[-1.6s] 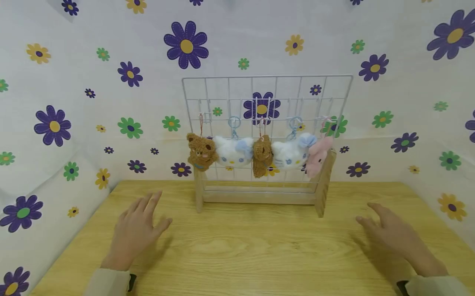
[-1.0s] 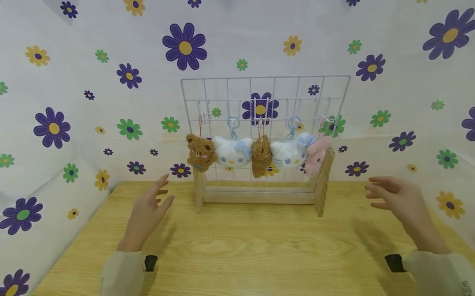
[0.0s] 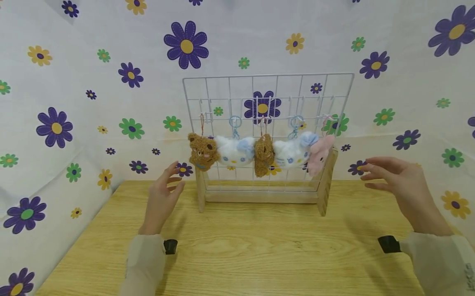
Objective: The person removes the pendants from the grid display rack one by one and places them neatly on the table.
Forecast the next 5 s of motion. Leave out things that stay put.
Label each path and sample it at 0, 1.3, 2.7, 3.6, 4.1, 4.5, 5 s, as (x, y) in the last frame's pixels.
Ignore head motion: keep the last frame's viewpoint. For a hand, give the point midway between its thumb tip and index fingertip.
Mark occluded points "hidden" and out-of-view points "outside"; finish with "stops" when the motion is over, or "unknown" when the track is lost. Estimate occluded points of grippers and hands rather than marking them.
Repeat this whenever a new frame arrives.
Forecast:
left hand: (185, 171) (195, 162) (199, 161) stops
right hand: (362, 163) (358, 146) (336, 127) (331, 124) (328, 125) (327, 125) (333, 119)

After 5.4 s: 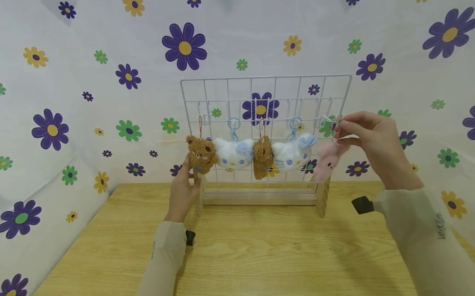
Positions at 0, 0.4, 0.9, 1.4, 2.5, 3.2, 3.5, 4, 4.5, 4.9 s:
pink plush bunny pendant: (327, 160) (328, 163) (330, 167) (335, 172) (337, 189) (343, 197) (347, 202) (351, 210) (356, 221) (363, 233)
right hand: (336, 123) (338, 128) (338, 133) (342, 139) (345, 158) (351, 168) (356, 173) (359, 181) (364, 192) (371, 202)

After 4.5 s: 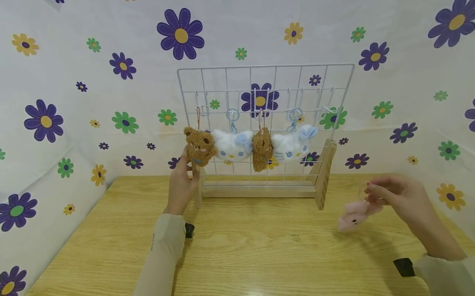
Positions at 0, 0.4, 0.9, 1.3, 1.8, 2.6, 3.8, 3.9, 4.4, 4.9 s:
pink plush bunny pendant: (355, 214) (362, 226) (364, 235) (352, 227) (344, 227) (340, 228) (341, 235) stops
right hand: (364, 186) (371, 196) (369, 202) (356, 195) (348, 196) (334, 208) (342, 206) (341, 203) (341, 182) (336, 167)

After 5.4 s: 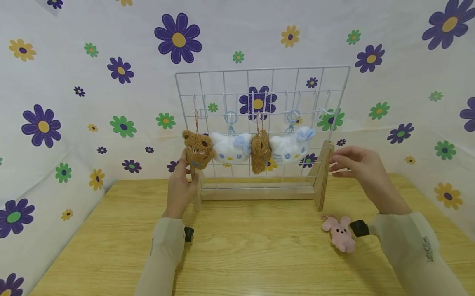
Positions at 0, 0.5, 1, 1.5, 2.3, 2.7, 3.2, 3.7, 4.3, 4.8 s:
white plush Hello Kitty pendant: (289, 148) (289, 148) (289, 148) (289, 148) (289, 148) (289, 148) (289, 148) (288, 149) (289, 153) (296, 155)
right hand: (330, 157) (324, 150) (319, 143) (313, 137) (306, 127) (303, 124) (298, 120) (297, 121) (298, 122) (300, 124)

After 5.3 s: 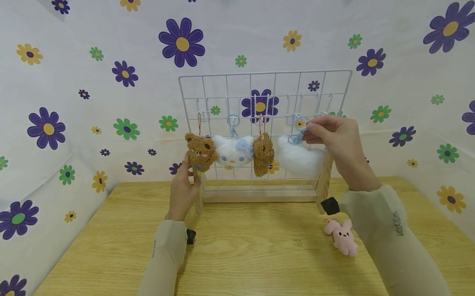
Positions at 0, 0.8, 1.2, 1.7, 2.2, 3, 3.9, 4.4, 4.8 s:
white plush Hello Kitty pendant: (301, 157) (303, 162) (307, 168) (312, 175) (312, 180) (312, 189) (312, 199) (313, 205) (314, 213)
right hand: (305, 126) (310, 131) (314, 139) (318, 147) (320, 152) (323, 159) (324, 172) (326, 179) (326, 186)

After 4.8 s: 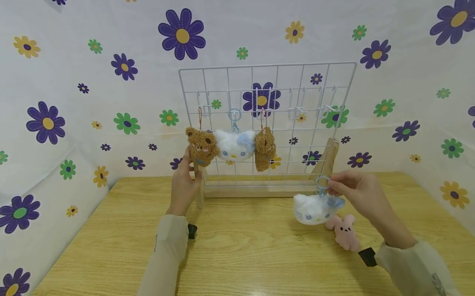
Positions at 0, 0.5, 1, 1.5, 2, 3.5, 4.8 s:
white plush Hello Kitty pendant: (315, 209) (320, 217) (322, 224) (321, 232) (317, 237) (314, 225) (315, 222)
right hand: (328, 181) (331, 190) (333, 198) (332, 205) (329, 209) (309, 199) (311, 163)

